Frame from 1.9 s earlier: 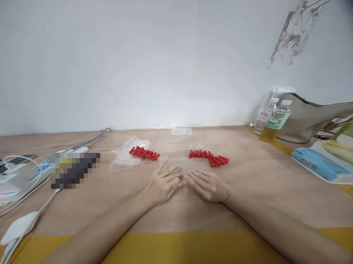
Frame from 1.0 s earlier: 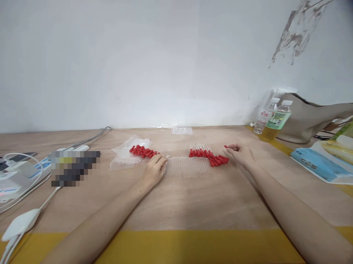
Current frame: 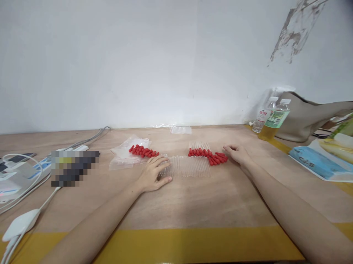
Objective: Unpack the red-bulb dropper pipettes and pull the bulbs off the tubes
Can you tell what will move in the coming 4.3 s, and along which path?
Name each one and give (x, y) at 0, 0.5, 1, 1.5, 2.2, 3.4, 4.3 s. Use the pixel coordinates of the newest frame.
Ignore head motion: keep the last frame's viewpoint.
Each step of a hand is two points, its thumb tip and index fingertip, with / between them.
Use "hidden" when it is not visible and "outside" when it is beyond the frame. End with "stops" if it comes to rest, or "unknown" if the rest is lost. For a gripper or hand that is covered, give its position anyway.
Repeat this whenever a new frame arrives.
red rubber dropper bulb: hidden (211, 154) (201, 144) (187, 166) (185, 175) (218, 145) (219, 150)
clear glass dropper tube: hidden hidden (191, 138) (177, 166) (177, 175) (166, 157) (168, 163)
left hand: (171, 178)/(173, 164) (173, 176)/(174, 162) (169, 166)/(170, 152) (175, 167)/(178, 165) (176, 175)/(173, 178) (165, 159)/(168, 159) (174, 170)/(173, 167)
right hand: (223, 147)/(222, 150) (209, 155)/(212, 155) (204, 147)/(202, 148) (187, 171)/(185, 162) (186, 176)/(182, 174) (220, 145)/(221, 143) (216, 146)/(218, 149)

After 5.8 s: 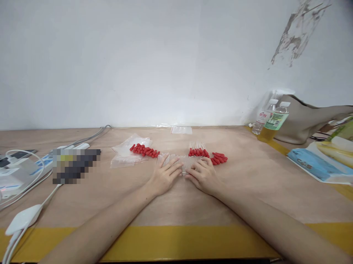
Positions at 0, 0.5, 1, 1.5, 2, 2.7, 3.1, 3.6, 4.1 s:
red rubber dropper bulb: (188, 172) (188, 174) (216, 144) (220, 149) (224, 151) hidden hidden hidden hidden
clear glass dropper tube: (181, 172) (182, 174) (166, 153) (171, 161) hidden hidden hidden hidden hidden
red rubber dropper bulb: hidden hidden hidden hidden hidden (209, 152) (211, 149) (189, 166) (187, 173)
clear glass dropper tube: hidden hidden hidden hidden hidden hidden (204, 146) (179, 164) (180, 172)
left hand: (180, 174)/(183, 173) (180, 175)/(183, 175) (163, 159)/(169, 153) (170, 164)/(174, 165) (178, 171)/(177, 165) (176, 174)/(178, 164) (175, 171)/(178, 160) (177, 167)/(183, 159) (182, 173)/(181, 175)
right hand: (188, 175)/(187, 172) (188, 177)/(186, 175) (216, 147)/(212, 143) (220, 149)/(222, 150) (223, 149)/(223, 152) (203, 152)/(208, 156) (207, 147)/(210, 154) (194, 168)/(192, 166) (186, 174)/(186, 173)

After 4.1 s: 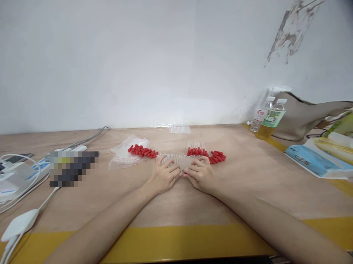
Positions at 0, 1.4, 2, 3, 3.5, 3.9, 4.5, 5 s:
red rubber dropper bulb: (186, 173) (187, 175) (205, 154) (215, 153) hidden hidden hidden hidden
clear glass dropper tube: (179, 172) (180, 175) (170, 163) (170, 163) hidden hidden hidden hidden
red rubber dropper bulb: hidden hidden hidden hidden hidden (205, 150) (206, 144) (189, 169)
clear glass dropper tube: hidden hidden hidden hidden hidden hidden (194, 146) (179, 170)
left hand: (180, 173)/(179, 175) (177, 175)/(180, 173) (167, 165)/(169, 166) (174, 169)/(175, 167) (174, 177)/(177, 162) (179, 175)/(178, 159) (172, 164)/(174, 153) (178, 169)/(180, 168)
right hand: (184, 174)/(184, 173) (187, 177)/(184, 176) (206, 156)/(203, 153) (213, 153)/(214, 157) (210, 153)/(209, 154) (201, 152)/(197, 150) (204, 146)/(200, 143) (189, 175)/(186, 168)

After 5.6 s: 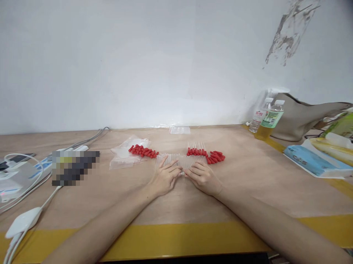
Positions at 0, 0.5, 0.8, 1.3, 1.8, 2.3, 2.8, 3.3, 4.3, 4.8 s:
red rubber dropper bulb: (187, 174) (203, 162) (224, 143) (222, 147) (222, 153) hidden hidden hidden hidden hidden
clear glass dropper tube: (180, 174) (173, 165) (169, 153) (173, 160) hidden hidden hidden hidden hidden hidden
red rubber dropper bulb: hidden hidden hidden hidden hidden hidden (205, 152) (206, 146) (195, 171) (193, 172)
clear glass dropper tube: hidden hidden hidden hidden hidden hidden hidden (206, 138) (186, 171) (186, 172)
left hand: (178, 174)/(181, 175) (169, 166)/(173, 166) (164, 160)/(170, 153) (174, 166)/(176, 168) (179, 168)/(178, 169) (173, 174)/(176, 163) (174, 173)/(176, 163) (174, 169)/(175, 153) (183, 172)/(183, 174) (184, 172)/(188, 170)
right hand: (187, 175)/(184, 172) (203, 162)/(199, 158) (221, 145)/(221, 141) (223, 150)/(220, 147) (221, 154)/(222, 155) (217, 149)/(217, 150) (204, 149)/(207, 149) (200, 136)/(203, 142) (194, 172)/(196, 172) (192, 173)/(192, 174)

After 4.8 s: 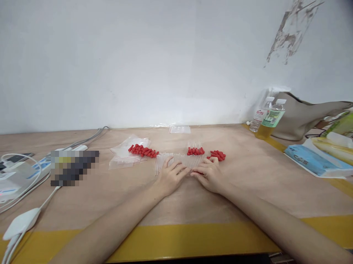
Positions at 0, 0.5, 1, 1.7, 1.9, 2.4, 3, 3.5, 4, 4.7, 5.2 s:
red rubber dropper bulb: (194, 172) (202, 165) (221, 147) (215, 154) hidden hidden hidden hidden hidden hidden hidden
clear glass dropper tube: (186, 172) (174, 163) (175, 155) (176, 163) hidden hidden hidden hidden hidden hidden hidden
red rubber dropper bulb: hidden hidden hidden hidden hidden (203, 150) (201, 147) (194, 166) (192, 172) (202, 165) (224, 146)
clear glass dropper tube: hidden hidden hidden hidden hidden hidden (191, 144) (185, 166) (185, 172) (178, 164) (177, 155)
left hand: (185, 172)/(188, 170) (173, 165)/(174, 166) (173, 160)/(179, 159) (182, 168)/(182, 166) (182, 173)/(181, 162) (188, 174)/(186, 163) (177, 161)/(180, 151) (183, 167)/(185, 165) (183, 171)/(183, 173) (175, 165)/(178, 165) (173, 159)/(179, 157)
right hand: (193, 173)/(192, 174) (201, 167)/(200, 167) (223, 148)/(221, 146) (211, 161)/(210, 159) (212, 156)/(212, 156) (201, 154)/(200, 152) (205, 149)/(201, 147) (192, 171)/(191, 165) (192, 171)/(192, 172) (203, 166)/(198, 165) (224, 146)/(224, 145)

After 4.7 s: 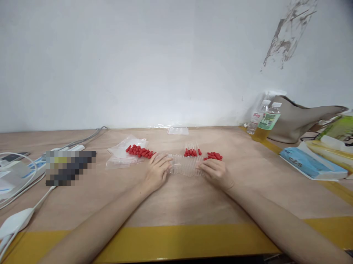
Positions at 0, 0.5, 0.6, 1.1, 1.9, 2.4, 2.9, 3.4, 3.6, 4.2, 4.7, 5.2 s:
red rubber dropper bulb: (199, 166) (222, 148) (220, 148) (220, 153) hidden hidden hidden hidden hidden hidden hidden hidden
clear glass dropper tube: (175, 165) (174, 157) (174, 158) (174, 164) hidden hidden hidden hidden hidden hidden hidden hidden
red rubber dropper bulb: hidden (200, 152) (200, 152) (200, 152) (200, 152) (199, 153) (196, 162) (188, 172) (187, 174) (190, 175) (209, 153) (219, 147)
clear glass dropper tube: hidden (198, 145) (198, 145) (198, 145) (198, 145) (198, 146) (186, 159) (181, 172) (180, 174) (182, 174) (171, 154) (175, 158)
left hand: (172, 166)/(175, 167) (170, 160)/(176, 158) (171, 162)/(177, 161) (178, 170)/(180, 168) (177, 175)/(180, 164) (177, 175)/(180, 164) (176, 169)/(180, 158) (181, 174)/(183, 172) (180, 174)/(181, 175) (179, 174)/(179, 177) (167, 160)/(172, 156) (173, 161)/(176, 162)
right hand: (200, 168)/(195, 166) (222, 147)/(222, 147) (221, 148)/(222, 147) (218, 151)/(219, 152) (211, 146)/(212, 148) (201, 153)/(202, 153) (195, 162)/(193, 160) (187, 174)/(184, 172) (187, 176)/(185, 174) (193, 176)/(186, 174) (209, 155)/(206, 151) (222, 150)/(219, 147)

